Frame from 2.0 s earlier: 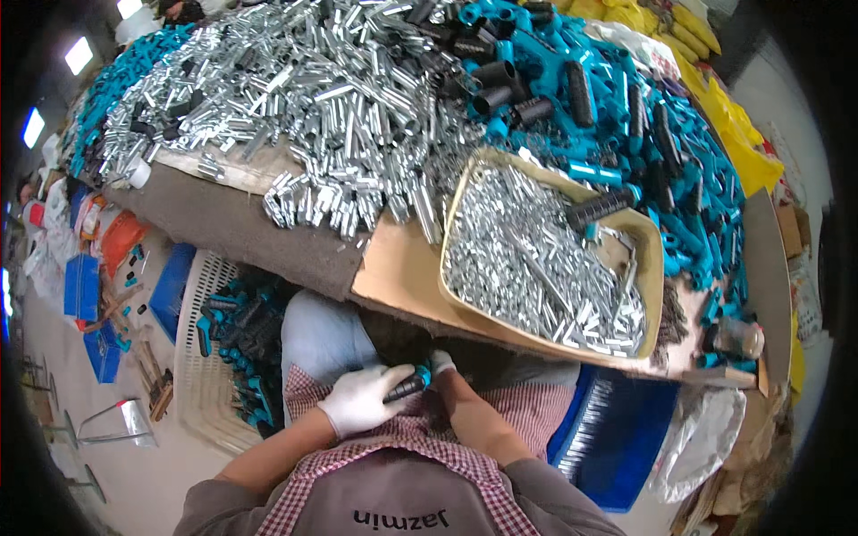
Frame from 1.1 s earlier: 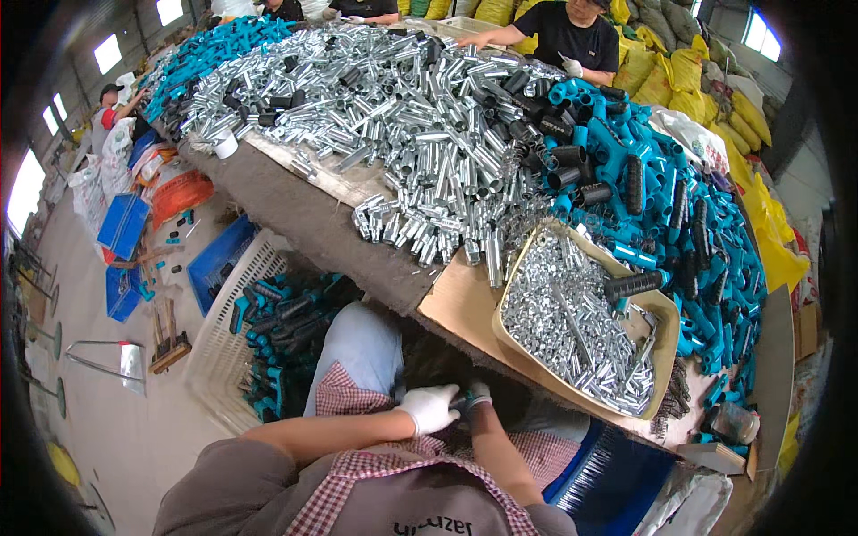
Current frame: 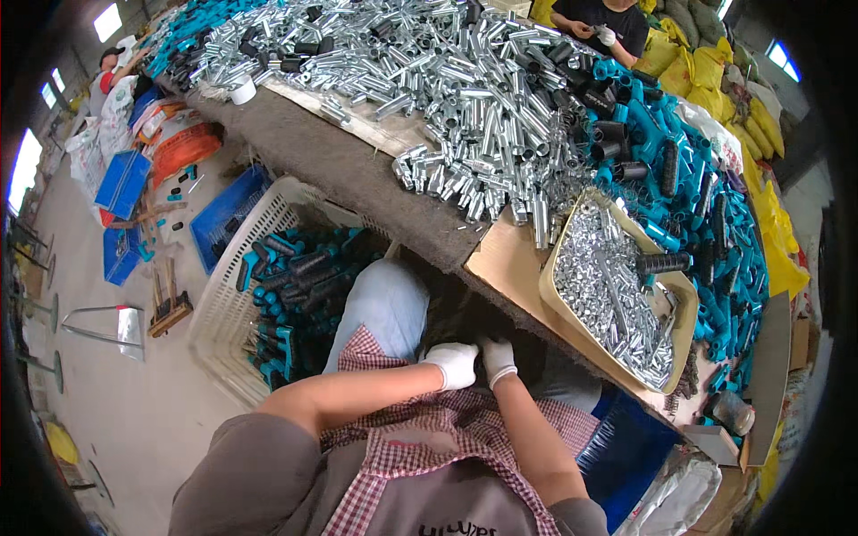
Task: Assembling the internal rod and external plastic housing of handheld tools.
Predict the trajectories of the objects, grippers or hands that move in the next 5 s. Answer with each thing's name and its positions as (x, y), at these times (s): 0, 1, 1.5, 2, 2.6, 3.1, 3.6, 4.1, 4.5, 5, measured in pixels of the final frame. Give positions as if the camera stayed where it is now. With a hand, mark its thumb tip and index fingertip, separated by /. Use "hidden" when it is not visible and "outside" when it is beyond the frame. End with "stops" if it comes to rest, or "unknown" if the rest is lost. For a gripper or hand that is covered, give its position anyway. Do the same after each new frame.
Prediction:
assembled teal and black tool: (479, 364) (496, 364) (306, 247) (348, 236) hidden hidden hidden hidden hidden hidden
left hand: (469, 372)/(467, 358) (474, 374)/(476, 354) (310, 270)/(299, 234) (368, 252)/(360, 232) (358, 279)/(361, 264) (362, 233)/(363, 227) (335, 238)/(334, 226) (330, 263)/(324, 244) (340, 275)/(336, 263) (348, 265)/(347, 248)
right hand: (479, 333)/(476, 328) (488, 347)/(490, 337) (505, 373)/(502, 357) (510, 373)/(507, 366) (493, 381)/(492, 374) (491, 386)/(492, 378) (485, 387)/(484, 380) (491, 373)/(486, 372) (487, 370)/(484, 366) (492, 363)/(487, 359)

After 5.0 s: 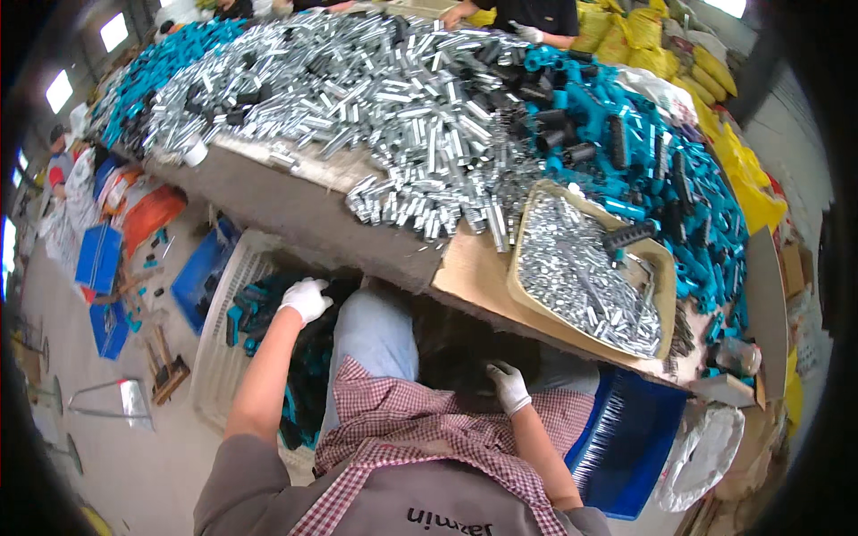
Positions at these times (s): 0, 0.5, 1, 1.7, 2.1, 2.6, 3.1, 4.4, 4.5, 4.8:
short steel sleeve: hidden (452, 209) (472, 251) (467, 320) (477, 331) (471, 333) (485, 361) (432, 326) (441, 330) (488, 375)
slotted steel tube: hidden hidden hidden hidden hidden (437, 149) (464, 328) (483, 355) (489, 360) (508, 388)
short wide coil spring: hidden hidden hidden hidden hidden hidden hidden (530, 367) (524, 376) (536, 401)
left hand: (331, 301)/(327, 285) (459, 208)/(460, 195) (460, 245)/(472, 239) (446, 154)/(423, 147) (440, 145)/(428, 149) (450, 152)/(438, 136) (482, 357)/(477, 321) (435, 324)/(428, 283) (440, 325)/(434, 284) (494, 389)/(491, 345)
right hand: (488, 366)/(483, 363) (484, 358)/(467, 347) (493, 313)/(453, 313) (471, 332)/(447, 327) (478, 348)/(459, 338) (478, 350)/(459, 341) (486, 374)/(477, 356) (571, 365)/(558, 352) (554, 388)/(540, 375) (538, 397)/(523, 383)

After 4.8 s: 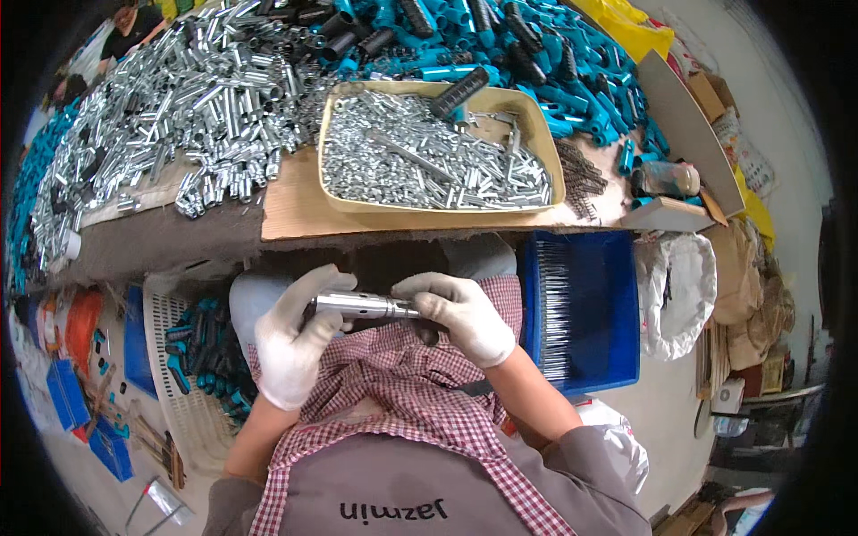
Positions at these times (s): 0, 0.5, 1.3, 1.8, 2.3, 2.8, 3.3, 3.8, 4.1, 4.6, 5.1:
slotted steel tube: (373, 307) (397, 344) (389, 322) (372, 304) (284, 296) (306, 317) (340, 341) (343, 346) (353, 340) (367, 333) (334, 324)
short wide coil spring: (413, 308) (427, 337) (412, 309) (395, 279) (301, 254) (340, 287) (379, 319) (383, 330) (398, 318) (378, 311) (361, 305)
thin steel plunger rod: hidden hidden (548, 340) (490, 285) (349, 323) (431, 271) (399, 313) (397, 324) (396, 318) hidden hidden
left hand: (341, 315)/(331, 270) (393, 361)/(395, 336) (371, 342)/(373, 315) (371, 335)/(361, 298) (272, 328)/(270, 291) (305, 346)/(295, 310) (343, 358)/(337, 325) (347, 366)/(347, 339) (350, 360)/(347, 330) (367, 351)/(364, 324) (320, 346)/(319, 324)
right hand: (417, 302)/(399, 294) (469, 307)/(460, 289) (542, 345)/(539, 346) (508, 285)/(505, 267) (353, 334)/(347, 314) (456, 273)/(449, 266) (393, 328)/(393, 309) (384, 340)/(390, 314) (396, 317)/(383, 298) (410, 301)/(361, 288) (618, 143)/(614, 140)

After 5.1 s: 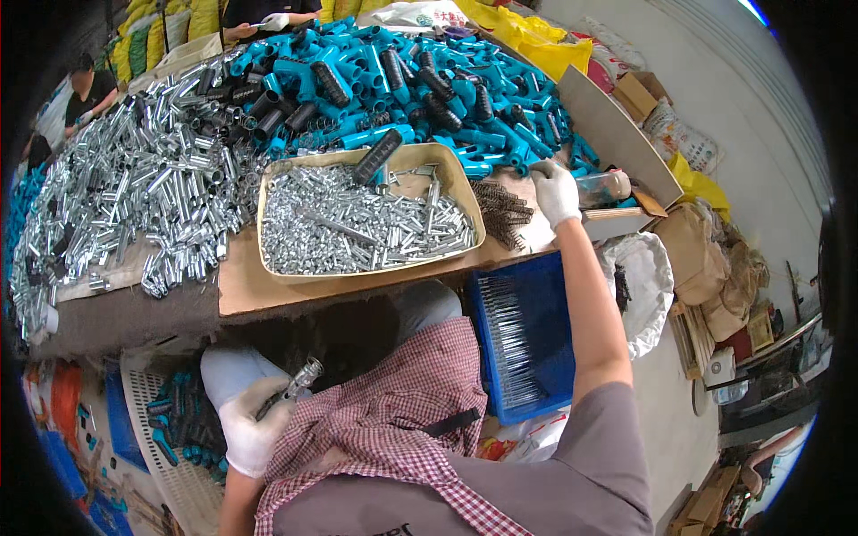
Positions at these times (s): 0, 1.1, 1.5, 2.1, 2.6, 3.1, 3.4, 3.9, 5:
slotted steel tube: (292, 386) (304, 389) (314, 411) hidden hidden hidden hidden hidden hidden
short wide coil spring: (314, 366) (332, 363) hidden hidden hidden hidden hidden hidden hidden
teal tubular housing: (536, 167) (419, 204) (375, 376) (344, 411) (358, 385) (329, 379) (314, 395) (338, 402) (307, 367)
small steel pin: hidden hidden hidden hidden (361, 199) (324, 354) hidden hidden hidden
left hand: (283, 407)/(280, 388) (305, 408)/(291, 381) (326, 430)/(317, 395) (362, 431)/(352, 387) (363, 417)/(346, 373) (335, 405)/(320, 370) (334, 404)/(318, 376) (345, 422)/(334, 394) (302, 402)/(284, 362)
right hand: (534, 168)/(531, 166) (408, 227)/(402, 191) (397, 384)/(376, 361) (359, 407)/(336, 381) (359, 203)/(359, 196) (338, 352)/(330, 342) (336, 387)/(330, 379) (352, 419)/(357, 401) (317, 253)/(320, 249)

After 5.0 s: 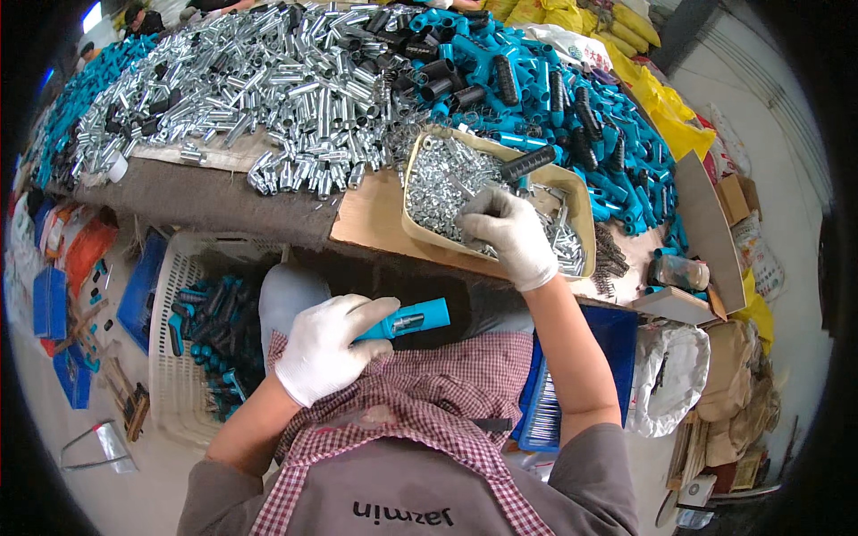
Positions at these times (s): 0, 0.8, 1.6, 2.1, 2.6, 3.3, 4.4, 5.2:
teal tubular housing: (408, 320) (392, 334) (409, 317) (398, 278) (401, 287) (357, 270) (433, 340) (402, 335)
small steel fastener: (463, 214) (401, 328) hidden hidden hidden hidden hidden hidden
small steel fastener: hidden hidden (465, 206) (402, 300) hidden hidden hidden hidden
black plastic sleeve: hidden hidden hidden hidden hidden (436, 62) (474, 277) (464, 298)
black plastic sleeve: hidden hidden hidden hidden hidden (433, 81) (489, 164) (489, 164)
left hand: (383, 351)/(387, 307) (382, 354)/(388, 288) (381, 348)/(389, 314) (381, 321)/(376, 281) (378, 327)/(388, 291) (339, 282)/(357, 270) (412, 367)/(418, 342) (389, 358)/(393, 334)
right hand: (464, 223)/(465, 221) (414, 347)/(399, 311) (463, 211)/(467, 204) (405, 305)/(414, 299) (393, 311)/(399, 273) (428, 64)/(440, 49) (515, 273)/(459, 248) (450, 322)/(471, 270)

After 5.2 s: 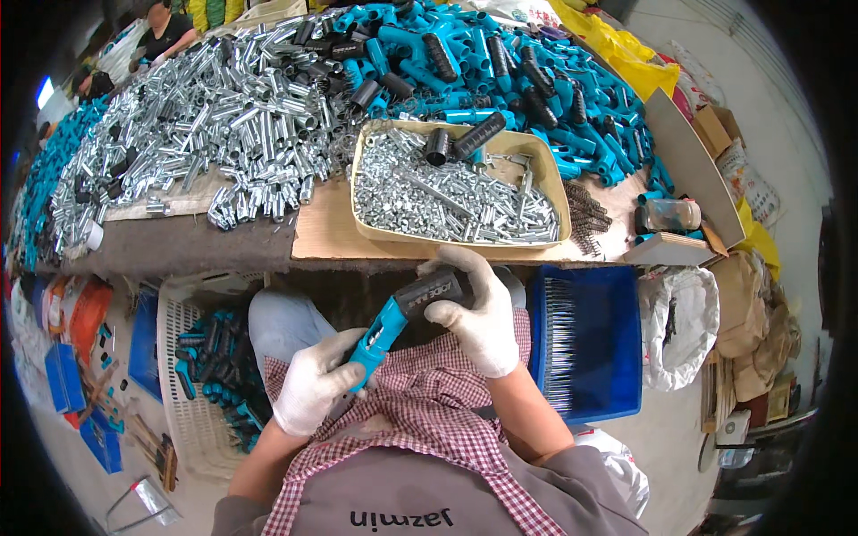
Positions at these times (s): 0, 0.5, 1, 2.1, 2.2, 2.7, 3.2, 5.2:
teal tubular housing: (378, 339) (389, 328) (391, 354) (409, 343) (406, 343) (389, 333) (381, 325) (351, 347)
black plastic sleeve: (429, 291) (443, 294) (409, 324) (410, 344) (407, 343) (395, 330) (387, 320) (360, 345)
long dark coil spring: hidden hidden hidden (577, 210) (586, 200) (433, 310) (427, 289) hidden
teal and black pistol grip: (479, 135) (479, 135) (479, 135) (479, 135) (479, 135) (479, 135) (470, 141) (449, 351)
left hand: (366, 365)/(372, 339) (381, 356)/(381, 328) (400, 350)/(400, 323) (423, 371)/(400, 324) (422, 372)/(398, 321) (403, 362)/(384, 304) (396, 359)/(375, 296) (346, 373)/(338, 327)
right hand: (417, 319)/(433, 260) (428, 315)/(431, 259) (414, 325)/(405, 278) (582, 213)/(575, 205) (592, 199)/(590, 193) (441, 309)/(435, 297) (489, 138)/(474, 115) (424, 298)/(400, 290)

